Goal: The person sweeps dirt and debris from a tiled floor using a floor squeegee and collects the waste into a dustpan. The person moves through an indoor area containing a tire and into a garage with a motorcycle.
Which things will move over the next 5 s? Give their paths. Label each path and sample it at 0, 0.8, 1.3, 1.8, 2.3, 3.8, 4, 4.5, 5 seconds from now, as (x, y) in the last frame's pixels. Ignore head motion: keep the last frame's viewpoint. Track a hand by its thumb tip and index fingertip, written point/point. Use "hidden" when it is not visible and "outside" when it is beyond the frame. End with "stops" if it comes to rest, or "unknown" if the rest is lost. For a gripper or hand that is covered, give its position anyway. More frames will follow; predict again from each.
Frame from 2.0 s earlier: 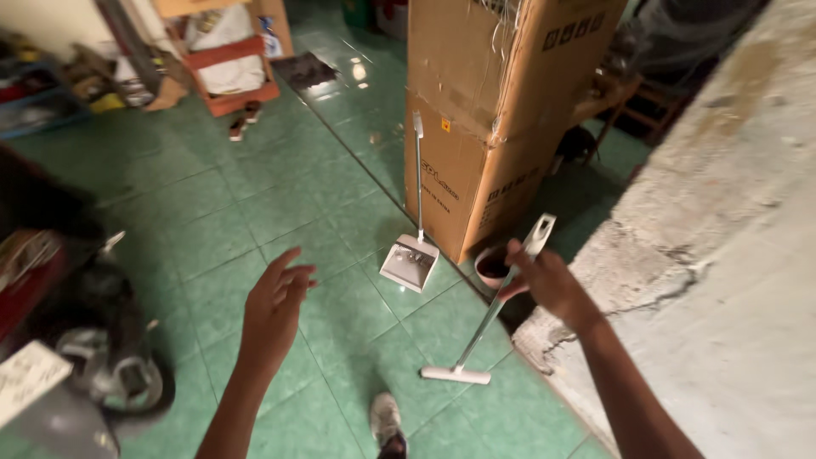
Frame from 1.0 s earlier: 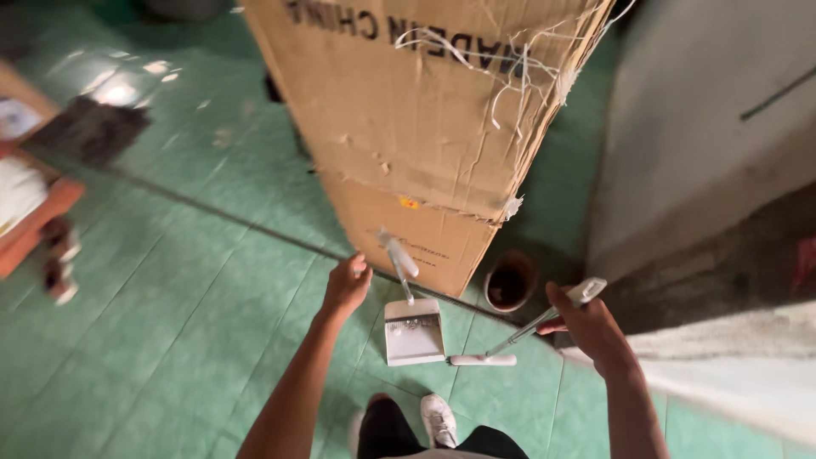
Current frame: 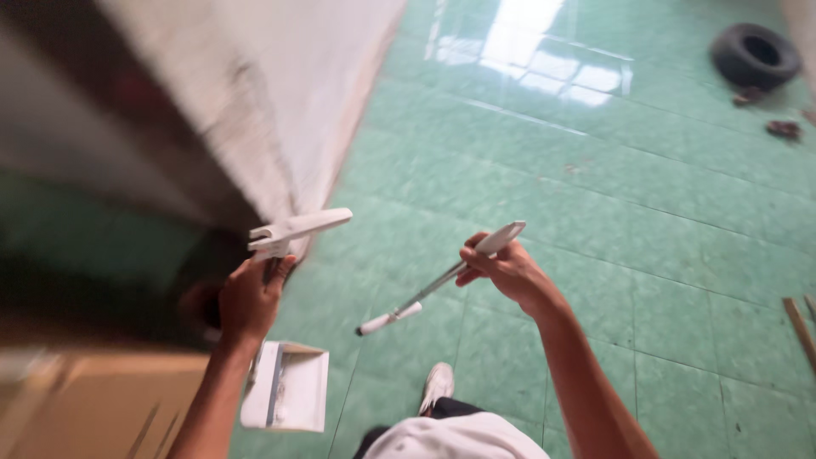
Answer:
white long-handled broom: (436, 284) outside outside outside outside outside outside outside outside
white long-handled dustpan: (278, 380) (494, 439) outside outside outside outside outside outside outside
left hand: (290, 254)/(279, 256) (535, 326)/(532, 311) outside outside outside outside outside outside outside
right hand: (464, 246)/(464, 253) outside outside outside outside outside outside outside outside

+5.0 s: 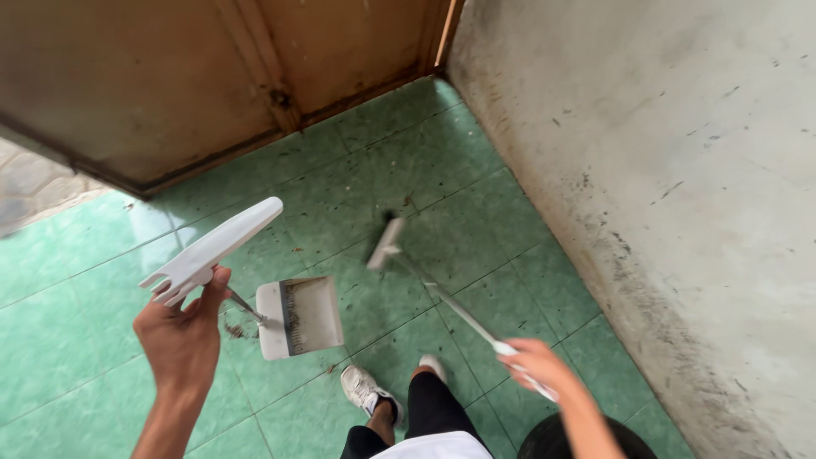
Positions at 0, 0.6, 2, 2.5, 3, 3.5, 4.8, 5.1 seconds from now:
white long-handled broom: (451, 303) (440, 271) (417, 126) (387, 124) (449, 66) (387, 138) (418, 114) (337, 187)
white long-handled dustpan: (287, 319) (301, 233) (249, 116) (251, 99) (271, 91) (279, 93) (231, 203) (225, 222)
left hand: (224, 271)/(218, 261) (221, 192)/(209, 182) (169, 90)/(159, 91) (174, 95)/(162, 98) (207, 77)/(203, 83) (219, 77)/(215, 83) (172, 217)/(166, 222) (162, 238)/(158, 243)
right hand: (504, 359)/(496, 354) (445, 305)/(449, 300) (474, 138)/(471, 141) (401, 154)/(402, 149) (495, 76)/(492, 74) (424, 147)/(424, 147) (432, 115)/(434, 114) (369, 189)/(371, 189)

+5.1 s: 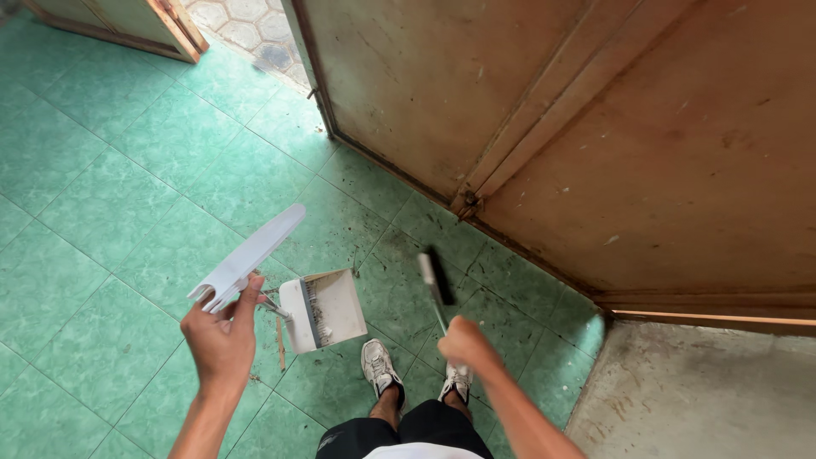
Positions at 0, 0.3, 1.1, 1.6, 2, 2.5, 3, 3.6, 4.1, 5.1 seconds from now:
white long-handled broom: (437, 310) (487, 309) (410, 324) (612, 406) (464, 390) (586, 456) outside outside outside outside
white long-handled dustpan: (310, 314) (298, 319) (282, 341) (336, 326) (343, 344) (331, 399) outside outside outside outside
left hand: (258, 281)/(254, 274) (258, 287)/(253, 280) (251, 301)/(246, 293) (311, 280)/(306, 273) (319, 307)/(312, 296) (303, 367)/(295, 354) outside outside outside outside
right hand: (454, 348)/(456, 345) (554, 364)/(548, 361) (438, 366)/(442, 364) outside (475, 442)/(477, 445) outside outside outside outside outside

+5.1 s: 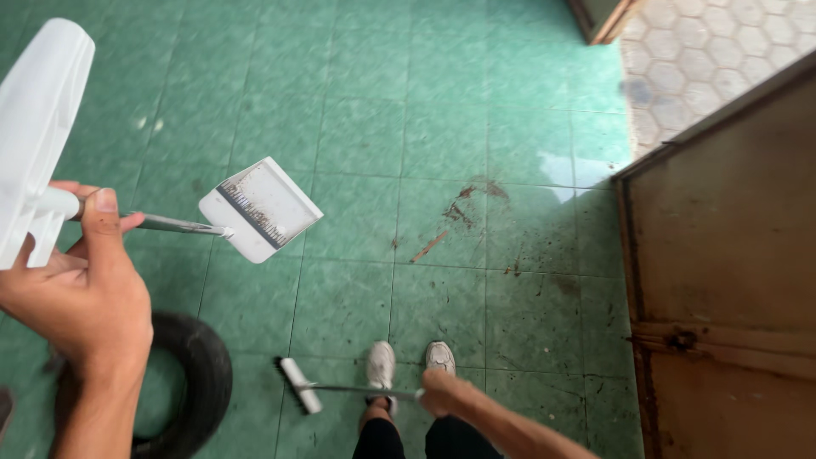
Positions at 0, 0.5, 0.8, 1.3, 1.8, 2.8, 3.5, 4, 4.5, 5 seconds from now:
white long-handled broom: (370, 391) (540, 249) (471, 289) (486, 249) (405, 264) (366, 259) (486, 162) (277, 235) (472, 172) (337, 207)
white long-handled dustpan: (252, 217) (272, 272) (251, 277) (193, 212) (187, 153) (200, 96) (216, 89) (206, 57) (205, 63) (218, 26)
left hand: (103, 191)/(87, 185) (67, 249)/(43, 243) (24, 270)/(12, 268) (6, 182)/(2, 181) (21, 104)/(9, 100) outside (57, 0)/outside outside outside outside
right hand: (430, 399)/(439, 396) (607, 256)/(624, 266) (552, 292)/(562, 295) (557, 257)/(567, 263) (470, 273)/(484, 280) (430, 262)/(443, 265) (540, 183)/(550, 192) (336, 246)/(355, 247) (506, 198)/(518, 205) (387, 237)/(396, 247)

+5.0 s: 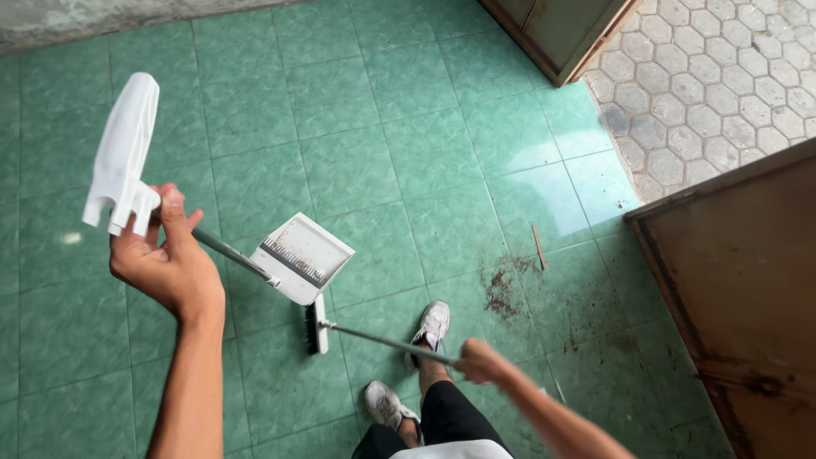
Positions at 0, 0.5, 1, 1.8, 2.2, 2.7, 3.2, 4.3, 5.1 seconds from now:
white long-handled broom: (393, 343) (563, 286) (462, 287) (446, 248) (544, 225) (586, 206) (613, 124) (599, 145) (681, 97)
white long-handled dustpan: (294, 264) (344, 227) (377, 190) (378, 36) outside outside outside outside (811, 21)
left hand: (169, 192)/(158, 186) (238, 144)/(226, 137) (294, 78)/(281, 71) outside outside outside outside outside outside
right hand: (456, 365)/(468, 374) (618, 326)/(626, 335) (509, 329)/(519, 339) (483, 298)/(501, 312) (566, 278)/(567, 292) (600, 251)/(601, 268) (612, 166)/(604, 179) (576, 131)/(560, 139) (656, 76)/(641, 89)

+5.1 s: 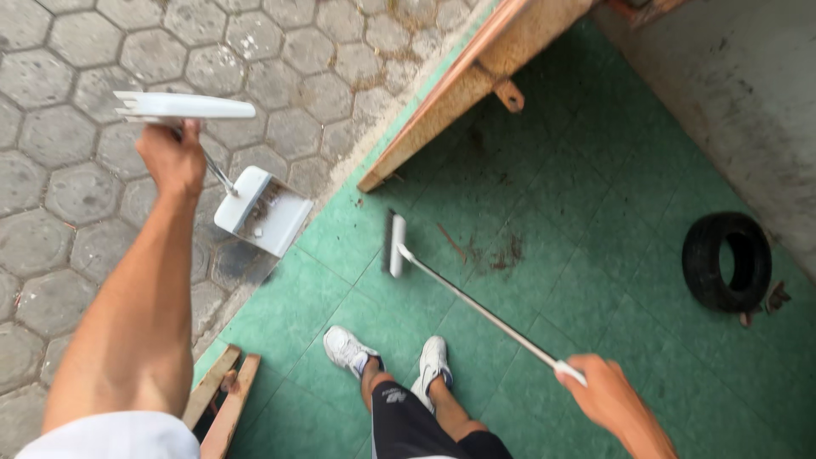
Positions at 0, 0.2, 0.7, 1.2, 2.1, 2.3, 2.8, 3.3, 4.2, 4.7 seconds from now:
white long-handled broom: (482, 310) (443, 277) (356, 252) (357, 248) (340, 235) (340, 237) (332, 229) (336, 212) (301, 184) (299, 191)
white long-handled dustpan: (255, 207) (256, 205) (248, 236) (238, 227) (226, 240) (227, 242) (211, 242) stops
left hand: (191, 118)/(186, 123) (185, 128)/(186, 134) (175, 168)/(169, 178) (142, 171)/(148, 179) (88, 169)/(65, 168) (89, 171)/(67, 170) (57, 159)/(69, 172) (44, 155)/(53, 165) (46, 173)/(38, 172) (43, 166)/(35, 165)
right hand: (561, 375)/(567, 376) (519, 328)/(530, 332) (402, 267)/(402, 258) (403, 266)/(403, 266) (383, 238)/(389, 245) (383, 240)/(389, 243) (381, 230)/(387, 229) (397, 226)/(403, 222) (356, 203)/(363, 207) (354, 211)/(361, 211)

